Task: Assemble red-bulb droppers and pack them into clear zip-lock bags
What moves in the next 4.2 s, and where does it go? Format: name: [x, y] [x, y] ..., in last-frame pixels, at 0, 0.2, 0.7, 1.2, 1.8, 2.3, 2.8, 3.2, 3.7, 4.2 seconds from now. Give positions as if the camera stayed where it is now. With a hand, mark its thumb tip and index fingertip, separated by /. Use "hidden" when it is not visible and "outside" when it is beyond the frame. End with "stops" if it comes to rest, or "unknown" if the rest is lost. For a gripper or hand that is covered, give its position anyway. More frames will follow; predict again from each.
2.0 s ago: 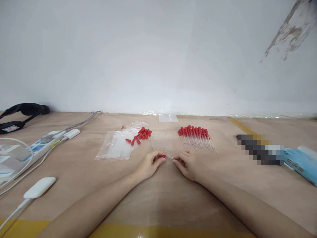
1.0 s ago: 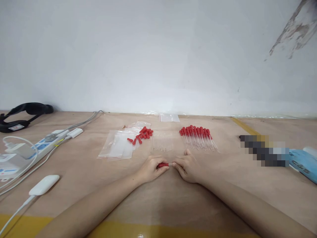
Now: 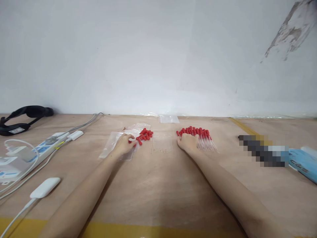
red rubber bulb: [135, 141] [135, 142] [135, 142] [161, 153] [162, 156] [164, 161] [165, 164] [169, 143] [179, 132] [179, 133]
clear glass dropper tube: hidden hidden [169, 144] [174, 148] [171, 157] [172, 160] [172, 164] [176, 148] hidden hidden
left hand: [137, 141]/[134, 139] [140, 143]/[132, 140] [135, 140]/[133, 142] [162, 153]/[165, 152] [166, 158]/[166, 158] [167, 163]/[168, 164] [167, 166]/[169, 166] [151, 144]/[150, 142] [136, 146]/[134, 143] [130, 139]/[130, 134]
right hand: [180, 137]/[183, 141] [175, 137]/[179, 140] [171, 140]/[173, 141] [178, 150]/[178, 151] [175, 160]/[174, 161] [176, 161]/[175, 163] [174, 163]/[174, 167] [178, 149]/[177, 152] [181, 136]/[184, 140] [171, 141]/[173, 143]

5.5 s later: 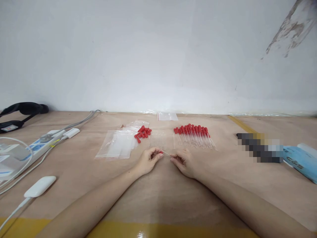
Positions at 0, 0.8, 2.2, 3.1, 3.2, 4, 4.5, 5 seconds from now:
red rubber bulb: [160, 152] [162, 161] [177, 135] hidden hidden hidden hidden hidden
red rubber bulb: [139, 140] [139, 140] [137, 140] [161, 154] [161, 153] [161, 157] [160, 160] [170, 136]
clear glass dropper tube: hidden hidden hidden [171, 151] [171, 151] [170, 157] [168, 160] [176, 142]
left hand: [163, 154]/[163, 155] [165, 162]/[164, 163] [142, 140]/[139, 139] [163, 156]/[163, 155] [163, 156]/[163, 155] [163, 158]/[165, 159] [163, 162]/[165, 161] [148, 143]/[148, 136]
right hand: [172, 160]/[172, 160] [174, 159]/[173, 162] [177, 135]/[179, 138] [176, 154]/[173, 153] [176, 154]/[173, 154] [174, 158]/[172, 160] [172, 159]/[171, 163] [174, 142]/[176, 149]

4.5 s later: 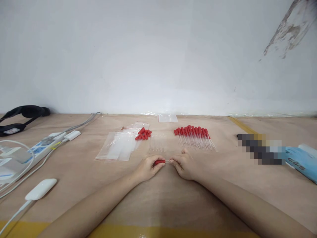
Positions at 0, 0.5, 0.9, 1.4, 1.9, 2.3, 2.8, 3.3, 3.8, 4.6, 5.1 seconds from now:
red rubber bulb: [160, 162] [169, 137] [173, 133] stops
clear glass dropper tube: [168, 161] [176, 144] hidden hidden hidden [173, 142] [173, 142] [173, 142] [173, 142] hidden hidden
red rubber bulb: [138, 138] [137, 138] [137, 139] [136, 139] [127, 132] [163, 153] [161, 154] [162, 160] [162, 159] [178, 134] hidden
clear glass dropper tube: hidden hidden hidden hidden [168, 135] [173, 152] [170, 156] [170, 160] [168, 159] hidden hidden
left hand: [164, 163]/[165, 163] [148, 144]/[148, 138] [139, 142]/[139, 138] [138, 140]/[139, 138] [131, 133]/[130, 129] [164, 155]/[165, 152] [164, 156]/[164, 156] [166, 161]/[167, 162] [165, 161]/[167, 160] [140, 141]/[142, 139] [139, 139]/[140, 139]
right hand: [172, 160]/[171, 164] [175, 144]/[176, 150] [175, 136]/[177, 140] [166, 140]/[169, 141] [168, 138]/[169, 140] [178, 155]/[173, 153] [174, 160]/[171, 160] [175, 160]/[171, 161] [171, 159]/[171, 165] [175, 136]/[178, 139] [171, 142]/[173, 144]

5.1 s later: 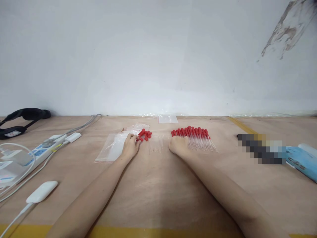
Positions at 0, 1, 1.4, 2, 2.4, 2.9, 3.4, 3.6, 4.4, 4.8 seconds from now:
red rubber bulb: [137, 139] [160, 153] [160, 154] [161, 159] [161, 162] [161, 161] [176, 129] [177, 131] hidden hidden
clear glass dropper tube: [170, 144] [172, 153] [170, 155] [170, 159] [169, 161] [168, 160] [180, 135] hidden hidden hidden
red rubber bulb: hidden [139, 139] [139, 139] [139, 139] [139, 139] [139, 139] [139, 139] [140, 139] [139, 138] [151, 144]
clear glass dropper tube: hidden hidden hidden hidden hidden hidden hidden hidden [161, 142] [166, 137]
left hand: [139, 141]/[140, 140] [159, 155]/[164, 151] [162, 156]/[164, 152] [164, 160]/[165, 161] [165, 163]/[166, 163] [165, 162]/[167, 161] [137, 140]/[140, 137] [138, 142]/[141, 138] [138, 140]/[142, 135] [152, 146]/[150, 147]
right hand: [172, 142]/[173, 144] [176, 156]/[173, 154] [172, 158]/[170, 158] [174, 160]/[170, 161] [173, 160]/[172, 164] [170, 159]/[171, 165] [180, 135]/[181, 140] [180, 135]/[181, 139] [163, 141]/[164, 141] [167, 140]/[167, 140]

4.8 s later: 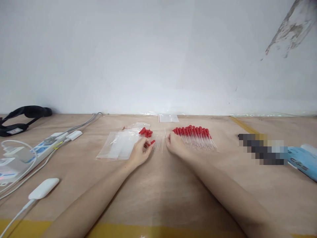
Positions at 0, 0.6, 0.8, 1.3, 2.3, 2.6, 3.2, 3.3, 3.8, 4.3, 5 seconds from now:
red rubber bulb: [152, 142] [162, 153] [162, 154] [162, 154] [163, 161] [163, 160] [184, 128] [183, 128] hidden hidden hidden
clear glass dropper tube: [167, 136] [172, 151] [172, 152] [171, 156] [171, 160] [170, 159] hidden hidden hidden hidden hidden
red rubber bulb: hidden hidden hidden hidden hidden hidden hidden hidden [140, 134] [142, 131] [151, 149]
left hand: [152, 145]/[151, 146] [163, 156]/[164, 155] [164, 156]/[164, 156] [165, 155]/[166, 155] [167, 162]/[167, 163] [167, 161]/[167, 162] [149, 146]/[150, 141] [149, 146]/[150, 141] [141, 133]/[144, 128] [144, 131]/[146, 131] [151, 149]/[152, 148]
right hand: [168, 139]/[168, 139] [179, 153]/[175, 153] [177, 155]/[174, 155] [173, 160]/[175, 162] [174, 159]/[175, 164] [171, 159]/[173, 165] [186, 131]/[187, 136] [185, 131]/[186, 135] [171, 141]/[176, 144] unknown

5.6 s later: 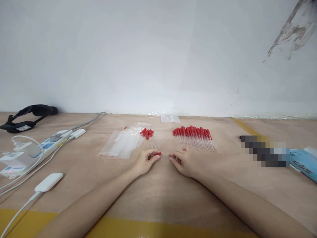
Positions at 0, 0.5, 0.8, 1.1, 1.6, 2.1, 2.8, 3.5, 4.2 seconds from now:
red rubber bulb: [158, 154] [159, 159] [158, 160] [159, 161] [175, 138] [191, 129] hidden hidden hidden
clear glass dropper tube: [167, 155] [167, 159] [167, 159] [166, 160] [181, 143] hidden hidden hidden hidden
red rubber bulb: [142, 132] [142, 132] [142, 132] [142, 132] [142, 132] [142, 132] [141, 127] [157, 158] [157, 154]
clear glass dropper tube: hidden hidden hidden hidden hidden hidden [160, 141] [169, 151] [166, 156]
left hand: [160, 157]/[162, 155] [161, 160]/[162, 161] [162, 162]/[163, 163] [162, 162]/[163, 163] [154, 151]/[154, 144] [140, 132]/[144, 127] [143, 128]/[143, 127] [158, 160]/[159, 157] [160, 156]/[161, 155]
right hand: [171, 159]/[169, 157] [172, 159]/[168, 159] [171, 158]/[168, 160] [169, 160]/[170, 164] [182, 144]/[180, 146] [189, 132]/[191, 134] [159, 139]/[164, 138] [174, 154]/[171, 152] [170, 160]/[169, 161]

